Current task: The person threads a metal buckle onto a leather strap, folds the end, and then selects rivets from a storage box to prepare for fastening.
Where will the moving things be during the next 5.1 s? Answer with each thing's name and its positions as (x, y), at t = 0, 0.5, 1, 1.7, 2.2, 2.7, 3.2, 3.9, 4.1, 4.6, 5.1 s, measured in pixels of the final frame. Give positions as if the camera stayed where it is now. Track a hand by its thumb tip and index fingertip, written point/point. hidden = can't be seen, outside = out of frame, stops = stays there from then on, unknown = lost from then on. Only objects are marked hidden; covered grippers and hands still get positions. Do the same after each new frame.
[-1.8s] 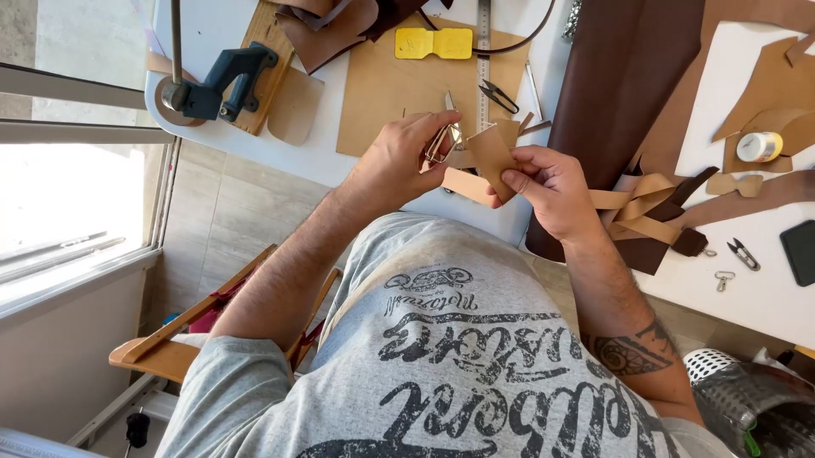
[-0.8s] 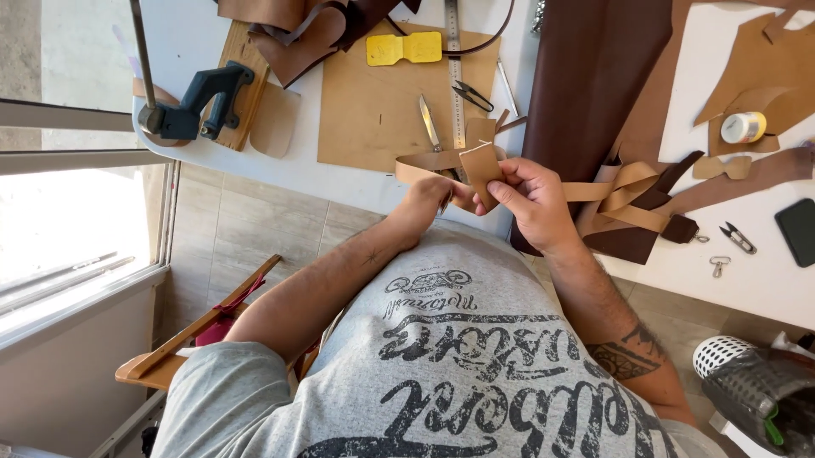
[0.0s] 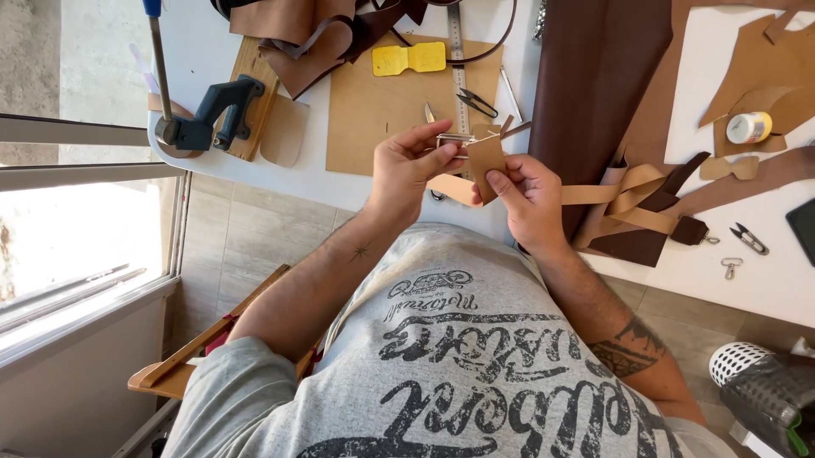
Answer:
long tan leather strap: (485, 172) (489, 166) (489, 169) (483, 174) (485, 172) (479, 166) (476, 172) (481, 168) (479, 168) (489, 154) (479, 159)
metal slider buckle: (453, 145) (480, 136) (489, 153) (490, 155) (487, 169) (477, 156) (472, 147) (482, 153) (477, 149) (480, 161) (473, 167)
left hand: (454, 149)/(448, 124) (457, 129)/(463, 119) (467, 141)/(475, 134) (479, 159)/(482, 151) (472, 162)/(478, 149) (462, 155)/(473, 137) (458, 145)/(469, 131) (471, 156)/(480, 146) (463, 152)/(472, 139) (468, 153)/(473, 140) (463, 156)/(476, 147)
right hand: (479, 173)/(480, 171) (487, 167)/(487, 165) (490, 161)/(483, 158) (486, 175)/(503, 140) (487, 163)/(488, 165) (483, 166)/(483, 166) (481, 174)/(493, 164) (492, 161)/(506, 150) (497, 163)/(504, 149) (462, 175)/(496, 129) (463, 183)/(483, 133)

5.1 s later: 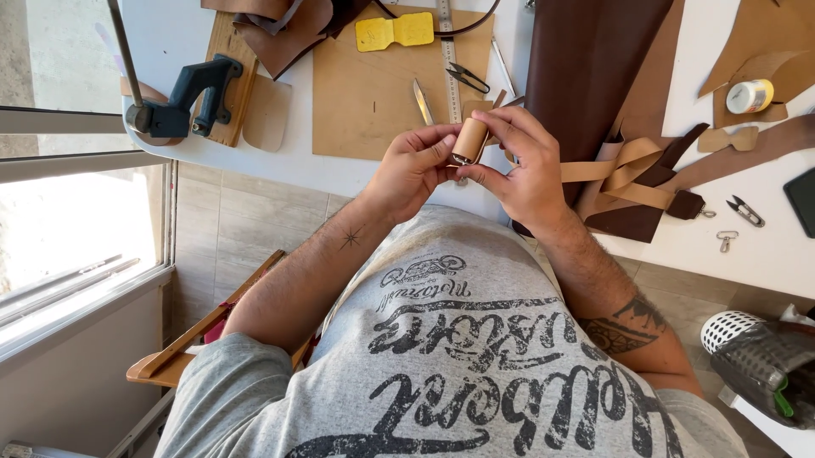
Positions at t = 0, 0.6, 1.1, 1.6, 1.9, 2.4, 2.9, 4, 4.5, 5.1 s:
long tan leather strap: (471, 140) (474, 151) (456, 139) (525, 149) (612, 166) (588, 205) (591, 177) (582, 164) (393, 193) (359, 201)
metal slider buckle: (465, 149) (466, 149) (495, 152) (650, 172) (668, 180) (517, 186) (439, 175) (446, 164) (425, 135) (384, 126)
metal swivel snap hook: (726, 240) (726, 240) (726, 240) (726, 240) (726, 240) (726, 240) (726, 240) (639, 232) (359, 261) (329, 299)
left hand: (454, 137)/(468, 127) (460, 151)/(462, 125) (340, 108)/(341, 84) (279, 101)/(273, 87) (333, 117)/(334, 96) (550, 194)/(587, 149) (471, 184)/(488, 158) (454, 178)/(472, 154) (403, 156)/(418, 133) (373, 140)/(376, 117)
right hand: (454, 166)/(475, 113) (454, 175)/(471, 121) (494, 182)/(515, 128) (641, 194)/(671, 143) (662, 209)/(692, 148) (557, 225)/(572, 161) (652, 179)/(676, 135) (628, 231)/(639, 226) (355, 267)/(354, 246) (325, 309)/(325, 287)

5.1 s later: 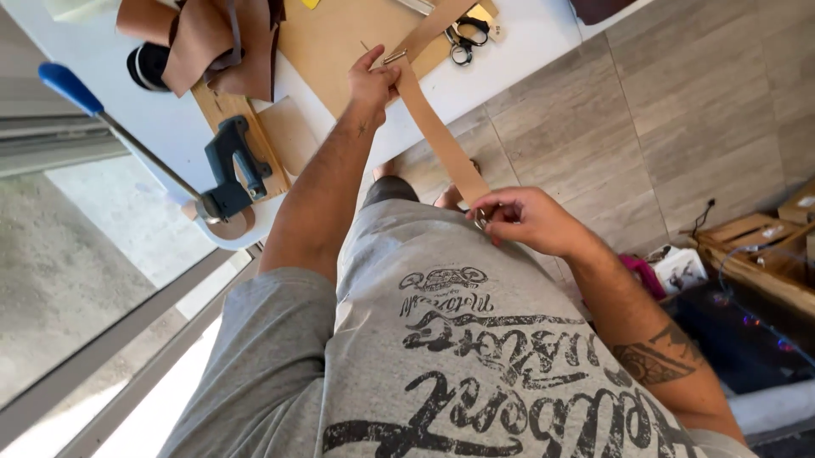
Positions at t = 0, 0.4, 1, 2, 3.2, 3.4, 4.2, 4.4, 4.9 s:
long tan leather strap: (430, 125) (375, 79) (370, 106) (388, 146) (366, 145) (358, 122) (424, 40) (415, 57) (415, 73)
metal slider buckle: (393, 59) (393, 75) stops
metal swivel snap hook: (481, 219) (411, 167) (408, 156) (457, 190) (443, 195) (434, 198) hidden hidden hidden
left hand: (396, 70)/(381, 51) (394, 136)/(399, 128) (429, 193)/(431, 197) (441, 170)/(433, 167) (444, 180)/(437, 172) (437, 179)/(420, 154) (388, 174)/(355, 121) (377, 151)/(350, 88) (364, 185)/(351, 133)
right hand: (485, 232)/(468, 213) (407, 182)/(401, 157) (411, 175)/(408, 144) (457, 189)/(466, 187) (451, 186)/(451, 180) (445, 185)/(445, 182) (427, 209)/(426, 206) (429, 208)/(431, 203) (408, 200)/(408, 195)

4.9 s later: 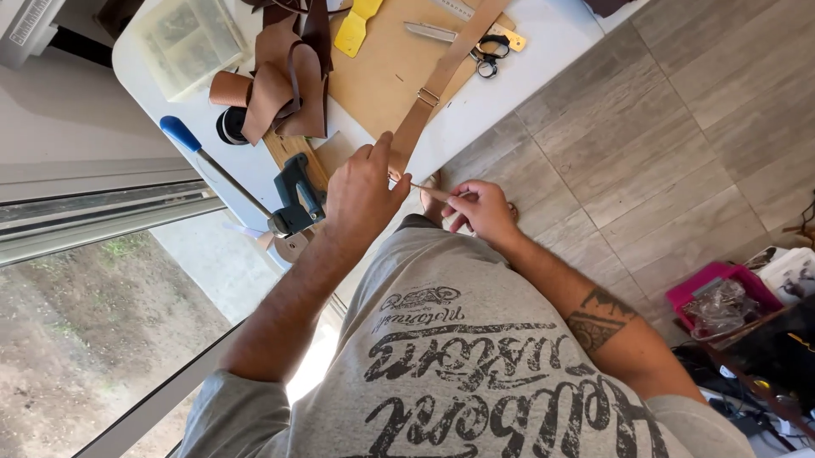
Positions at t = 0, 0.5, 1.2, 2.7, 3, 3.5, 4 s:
long tan leather strap: (439, 79) (435, 96) (428, 83) outside outside outside outside
metal slider buckle: (428, 97) (428, 97) (428, 97) (401, 77) (406, 70) (391, 66) (398, 65)
left hand: (404, 179)/(388, 135) (379, 162)/(359, 138) (387, 160)/(386, 165) (418, 89)/(404, 60) (427, 72)/(410, 58) (402, 58)/(396, 53) (378, 53)/(391, 47)
right hand: (449, 200)/(449, 197) (481, 153)/(484, 148) (474, 121)/(473, 122) (429, 61)/(422, 42) (434, 46)/(430, 26) (416, 65)/(409, 31) (424, 37)/(438, 32)

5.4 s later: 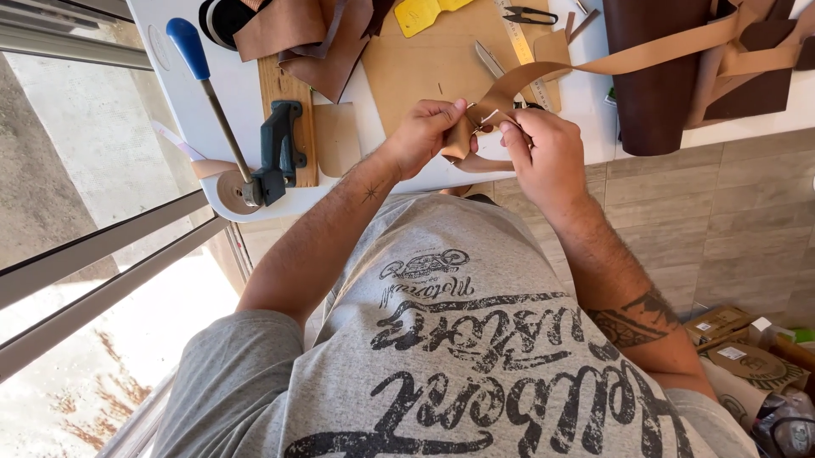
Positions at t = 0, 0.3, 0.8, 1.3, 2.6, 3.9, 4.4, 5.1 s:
long tan leather strap: (592, 66) (584, 69) (581, 71) (581, 72) (579, 69) (583, 80) (594, 86) (572, 89)
metal slider buckle: (481, 117) (480, 124) (483, 130) (483, 134) (486, 124) (502, 113) (513, 111) hidden
left hand: (467, 100)/(475, 134) (470, 107)/(474, 134) (480, 126)/(491, 129) (485, 135)/(496, 133) (482, 121)/(495, 129) (512, 124)/(500, 98) (466, 104)/(515, 82) (536, 158)/(538, 155)
right hand: (505, 120)/(499, 120) (495, 125)/(501, 128) (483, 134)/(496, 142) (486, 138)/(491, 137) (498, 136)/(500, 139) (500, 134)/(500, 138) (519, 138)/(505, 131) (533, 147)/(519, 155)

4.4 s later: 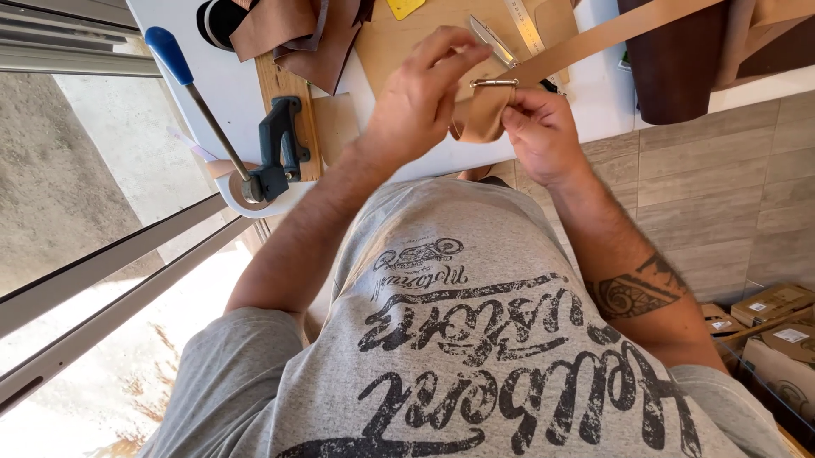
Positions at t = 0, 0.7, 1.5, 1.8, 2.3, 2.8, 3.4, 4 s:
long tan leather strap: (579, 47) (556, 53) (548, 56) (550, 59) (547, 54) (544, 60) (543, 58) (555, 62)
metal slider buckle: (494, 84) hidden hidden hidden (457, 102) hidden hidden hidden
left hand: (439, 82)/(485, 52) (519, 133)/(521, 129) (490, 102)/(502, 96) (475, 112)/(504, 83) (455, 86)/(476, 60) (494, 143)/(514, 128) (493, 127)/(523, 102) (514, 142)/(536, 122)
right hand: (502, 112)/(488, 106) (524, 121)/(510, 131) (500, 136)/(523, 107) (513, 120)/(524, 128) (519, 149)/(540, 160) (499, 140)/(504, 135) (492, 150)/(481, 144) (489, 142)/(476, 149)

